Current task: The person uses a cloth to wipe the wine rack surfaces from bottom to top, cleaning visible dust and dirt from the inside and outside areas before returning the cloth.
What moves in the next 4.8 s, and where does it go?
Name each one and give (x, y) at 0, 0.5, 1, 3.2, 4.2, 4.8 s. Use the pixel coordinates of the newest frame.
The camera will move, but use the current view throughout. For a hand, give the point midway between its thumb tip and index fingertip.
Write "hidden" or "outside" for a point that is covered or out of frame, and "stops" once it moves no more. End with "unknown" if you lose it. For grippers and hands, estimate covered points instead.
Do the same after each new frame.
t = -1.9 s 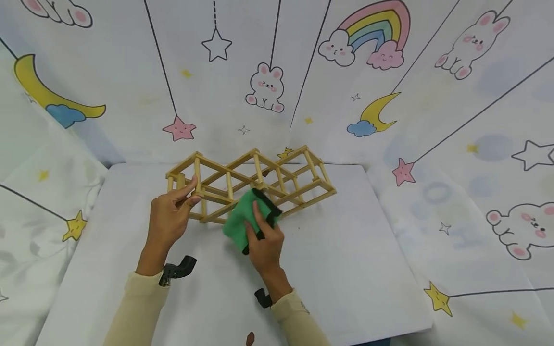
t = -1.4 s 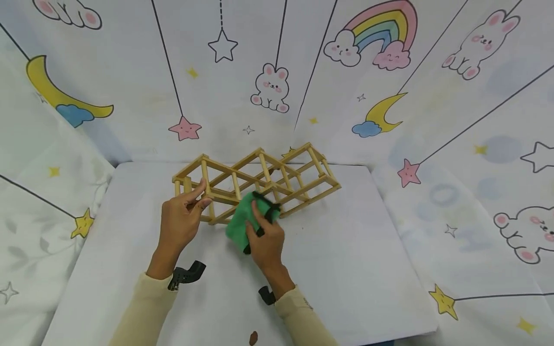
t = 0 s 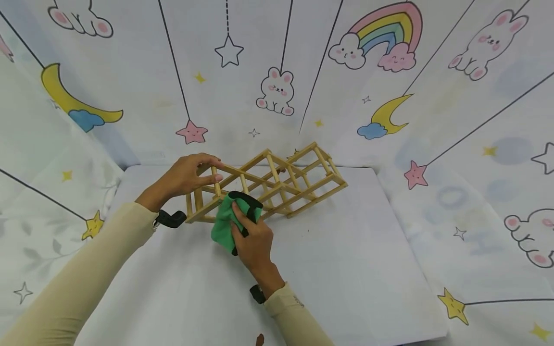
green cloth with black trim: (235, 221) (215, 236) (205, 244) (251, 235) (256, 236) (281, 227)
right hand: (236, 215) (211, 229) (201, 234) (246, 229) (247, 229) (281, 220)

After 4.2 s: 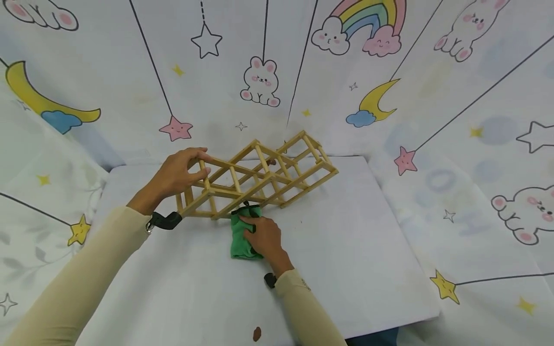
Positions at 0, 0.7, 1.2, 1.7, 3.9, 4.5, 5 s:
green cloth with black trim: (247, 232) (271, 222) (255, 229) hidden (292, 227) (332, 187) (328, 173)
wooden lattice wine rack: (255, 178) (255, 179) (254, 176) (254, 176) (253, 182) (251, 185) (249, 192)
left hand: (210, 167) (212, 170) (214, 181) (212, 181) (203, 177) (197, 180) (191, 185)
right hand: (238, 226) (271, 215) (265, 211) unknown

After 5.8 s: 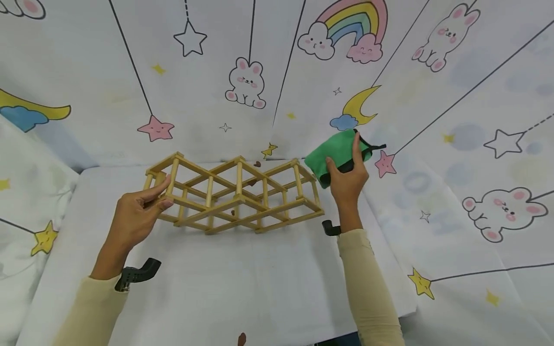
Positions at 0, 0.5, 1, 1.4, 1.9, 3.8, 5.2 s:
green cloth with black trim: (338, 156) (274, 173) (278, 151) (262, 176) hidden hidden (210, 172)
wooden lattice wine rack: (235, 194) (234, 194) (234, 194) (238, 196) (240, 195) (242, 193) (246, 192)
left hand: (172, 189) (172, 189) (175, 190) (179, 195) (181, 195) (188, 194) (195, 195)
right hand: (338, 145) (270, 167) (276, 149) (260, 164) unknown

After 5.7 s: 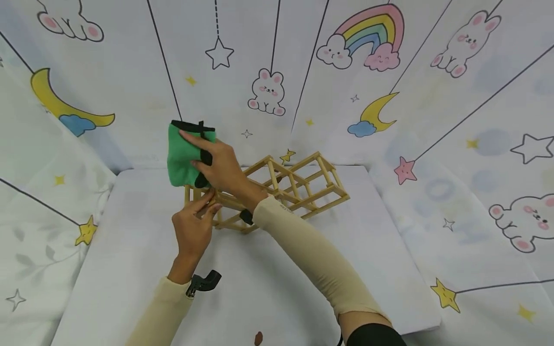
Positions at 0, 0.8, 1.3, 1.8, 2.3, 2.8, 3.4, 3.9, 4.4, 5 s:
green cloth with black trim: (190, 154) (183, 167) (188, 175) (185, 164) (296, 145) (329, 156) (280, 186) (273, 203) (279, 185) (288, 219)
left hand: (218, 197) (213, 195) (215, 197) (217, 198) (215, 196) (205, 192) (201, 192) (203, 193) (203, 194) (213, 189)
right hand: (187, 148) (182, 164) (180, 165) (183, 152) (294, 137) (334, 149) (274, 185) (271, 194) (275, 179) (300, 216)

